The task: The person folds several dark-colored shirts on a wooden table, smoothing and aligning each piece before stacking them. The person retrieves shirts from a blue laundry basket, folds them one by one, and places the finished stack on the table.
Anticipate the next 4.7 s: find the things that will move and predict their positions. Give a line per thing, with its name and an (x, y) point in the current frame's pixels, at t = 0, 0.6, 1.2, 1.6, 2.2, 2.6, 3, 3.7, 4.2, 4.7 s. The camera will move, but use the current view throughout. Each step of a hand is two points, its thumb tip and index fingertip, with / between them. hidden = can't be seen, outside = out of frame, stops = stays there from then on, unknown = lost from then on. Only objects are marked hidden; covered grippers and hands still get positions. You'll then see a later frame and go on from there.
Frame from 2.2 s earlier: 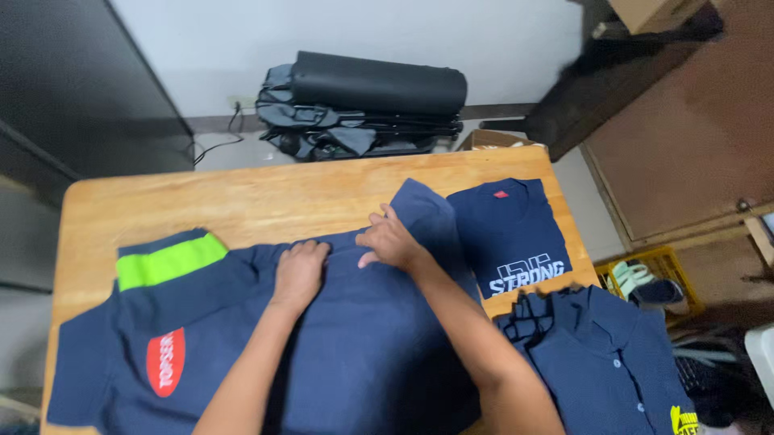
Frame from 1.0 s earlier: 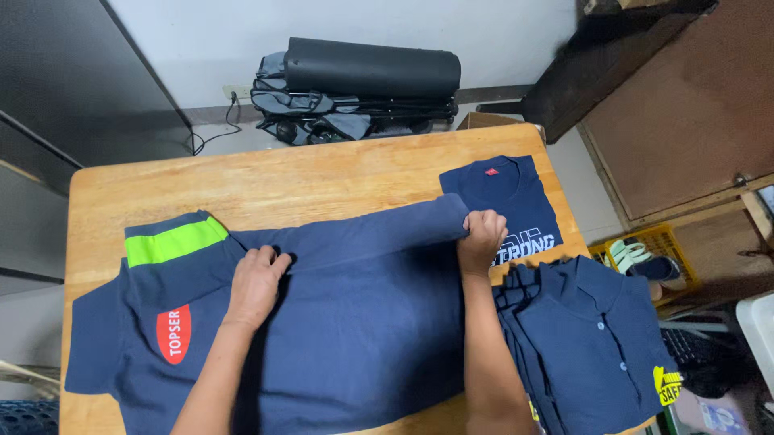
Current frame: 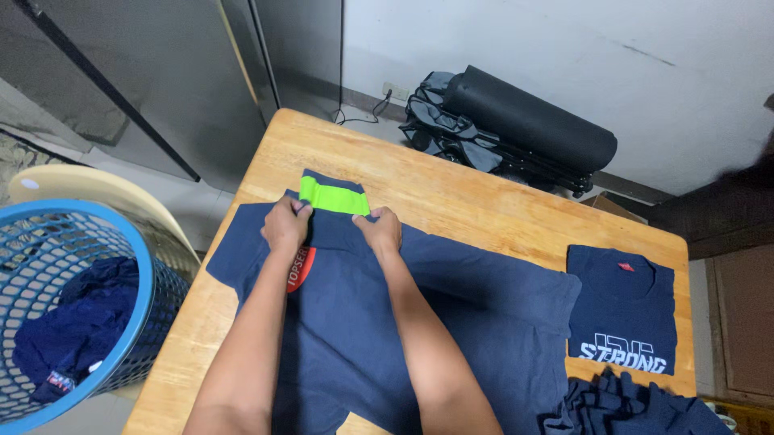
navy polo shirt with neon green sleeve bands: (375, 320) (377, 320) (376, 317) (374, 312) (374, 307) (378, 309) (384, 312) (380, 333) (383, 332) (395, 295)
left hand: (309, 207)/(296, 207) (305, 236)/(298, 223) (302, 213)/(286, 211) (303, 200)/(295, 207) (297, 191)/(290, 182) (356, 241)/(349, 203) (288, 274)/(292, 250) (246, 331)/(261, 328) (236, 330)/(259, 317) (258, 287)/(256, 285)
right hand: (355, 218)/(374, 215) (357, 251)/(363, 255) (373, 248)/(378, 237) (391, 231)/(401, 215) (394, 224)/(407, 210) (374, 257)/(389, 230) (342, 296)/(341, 274) (344, 401)/(308, 395) (322, 406)/(322, 405) (381, 301)/(379, 307)

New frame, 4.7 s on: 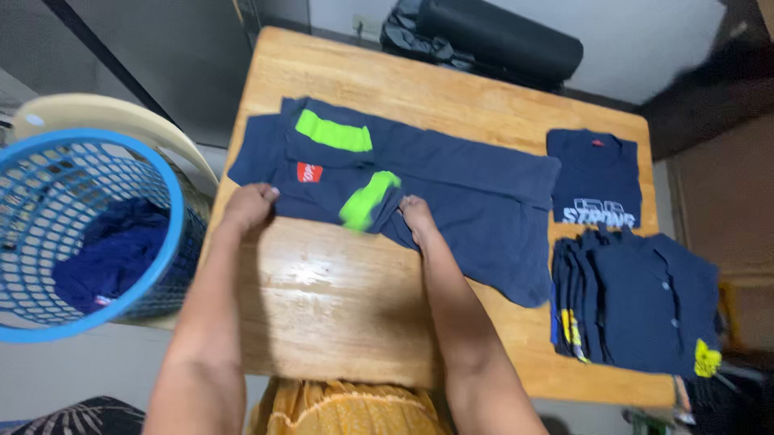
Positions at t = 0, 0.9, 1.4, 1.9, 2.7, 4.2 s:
navy polo shirt with neon green sleeve bands: (399, 187) (410, 188) (415, 181) (404, 180) (406, 181) (388, 187)
left hand: (278, 193)/(274, 196) (398, 248)/(408, 221) (410, 213)/(404, 204) (404, 198)/(395, 190) (405, 199)/(409, 177) (325, 166)/(324, 154)
right hand: (388, 195)/(386, 202) (458, 245)/(452, 234) (552, 264)/(547, 259) (555, 207)/(555, 193) (469, 196)/(478, 183) (324, 139)/(319, 127)

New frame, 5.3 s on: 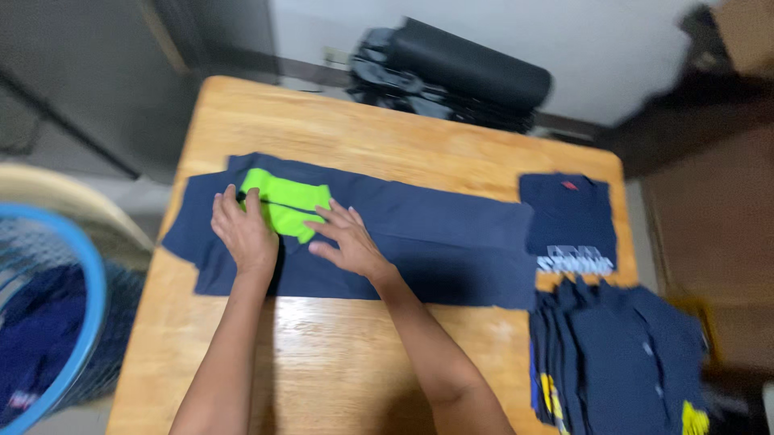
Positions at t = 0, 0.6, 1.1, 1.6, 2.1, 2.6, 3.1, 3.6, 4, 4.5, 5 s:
navy polo shirt with neon green sleeve bands: (357, 239) (354, 242) (354, 240) (327, 246) (325, 237) (323, 232) (323, 229) (324, 237) (325, 235) (382, 260) (327, 261)
left hand: (262, 214)/(258, 191) (443, 264)/(455, 245) (455, 275)/(460, 249) (375, 218)/(382, 217) (375, 224)/(363, 201) (386, 188)/(381, 175) (423, 218)/(419, 190) (413, 244)/(410, 215) (392, 275)/(382, 239) (417, 275)/(417, 250) (280, 233)/(292, 229)
right hand: (314, 249)/(310, 224) (513, 256)/(527, 248) (508, 250)/(527, 242) (390, 263)/(402, 232) (405, 224)/(410, 204) (402, 219)/(406, 194) (408, 213)/(416, 186) (405, 239)/(411, 215) (432, 254)/(450, 238) (479, 259)/(475, 241) (279, 303)/(281, 268)

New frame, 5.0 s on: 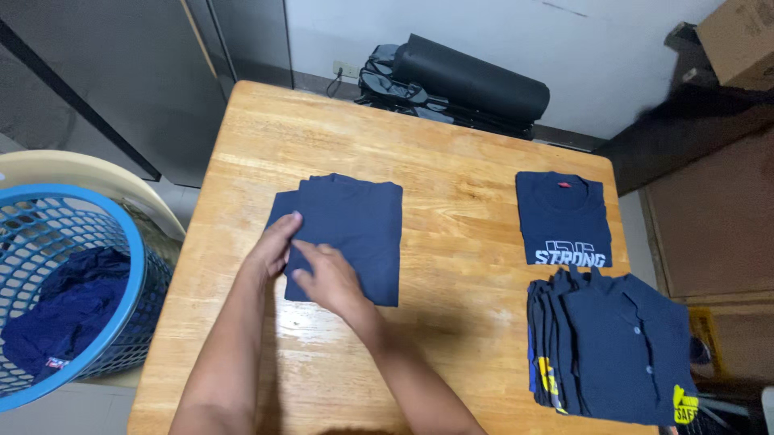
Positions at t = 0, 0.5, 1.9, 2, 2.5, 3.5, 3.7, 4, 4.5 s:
navy polo shirt with neon green sleeve bands: (341, 239) (335, 237) (330, 235) (331, 234) (332, 241) (398, 177) (389, 232) stops
left hand: (298, 212)/(308, 212) (294, 214)/(281, 196) (331, 195)/(320, 170) (333, 202)/(324, 176) (341, 249)/(336, 220) (324, 235)/(307, 209) (310, 223)/(307, 214) (336, 234)/(325, 238) (331, 236)/(321, 235)
right hand: (297, 269)/(300, 237) (354, 228)/(361, 205) (341, 198)/(354, 176) (339, 202)/(349, 178) (340, 235)/(348, 211) (401, 217)/(391, 189) (382, 278)/(374, 259) (431, 266)/(452, 257) (434, 262)/(441, 267)

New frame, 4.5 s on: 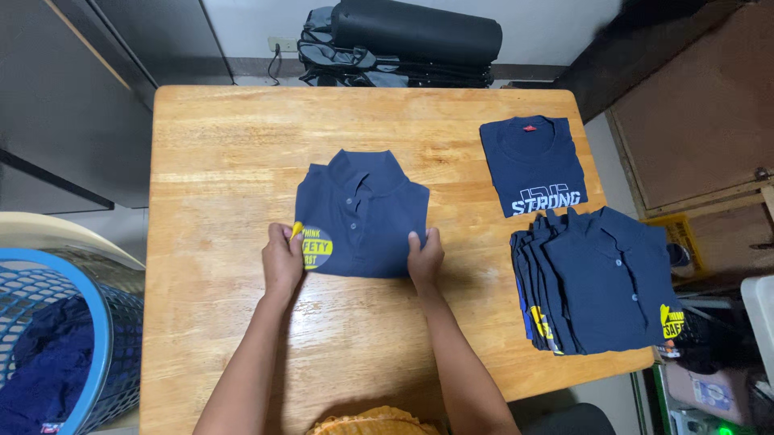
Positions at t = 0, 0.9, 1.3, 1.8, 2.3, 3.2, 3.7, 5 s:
navy polo shirt with neon green sleeve bands: (360, 220) (353, 227) (356, 225) (359, 227) (368, 231) (614, 264) (590, 268) (593, 290)
left hand: (300, 233)/(289, 234) (346, 194)/(341, 195) (367, 219)/(364, 196) (355, 236)/(347, 204) (333, 232)/(305, 211) (620, 272)/(602, 224) (594, 278)/(565, 256) (386, 229)/(374, 218)
right hand: (411, 233)/(419, 237) (379, 200)/(381, 192) (383, 197)/(387, 187) (354, 225)/(369, 194) (386, 236)/(405, 211) (672, 267)/(704, 253) (649, 259)/(679, 250) (415, 230)/(416, 213)

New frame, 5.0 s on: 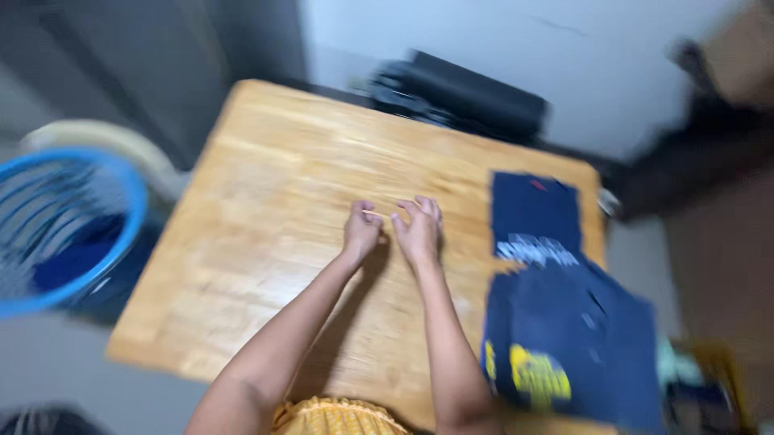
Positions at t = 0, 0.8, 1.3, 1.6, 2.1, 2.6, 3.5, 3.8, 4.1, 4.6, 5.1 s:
royal blue shirt: (75, 260) (75, 260) (105, 279) (128, 277) (127, 274) (71, 225) (296, 187) (325, 190) (312, 209) (278, 194) (279, 192)
left hand: (379, 220)/(372, 207) (147, 234)/(140, 230) (78, 276)/(77, 262) (88, 272)/(83, 272) (80, 252)/(85, 251) outside (123, 27)/(130, 35) (193, 112)/(195, 107) (238, 214)/(223, 201) (309, 204)/(309, 195) (285, 177)/(290, 177)
right hand: (395, 217)/(400, 203) (122, 254)/(110, 236) (65, 242)/(59, 238) (93, 240)/(84, 239) (100, 244)/(93, 242) (60, 229)/(71, 193) (406, 144)/(418, 137) (416, 177)/(424, 162) (355, 245)/(352, 241) (297, 200)/(316, 177) (292, 211)/(303, 202)

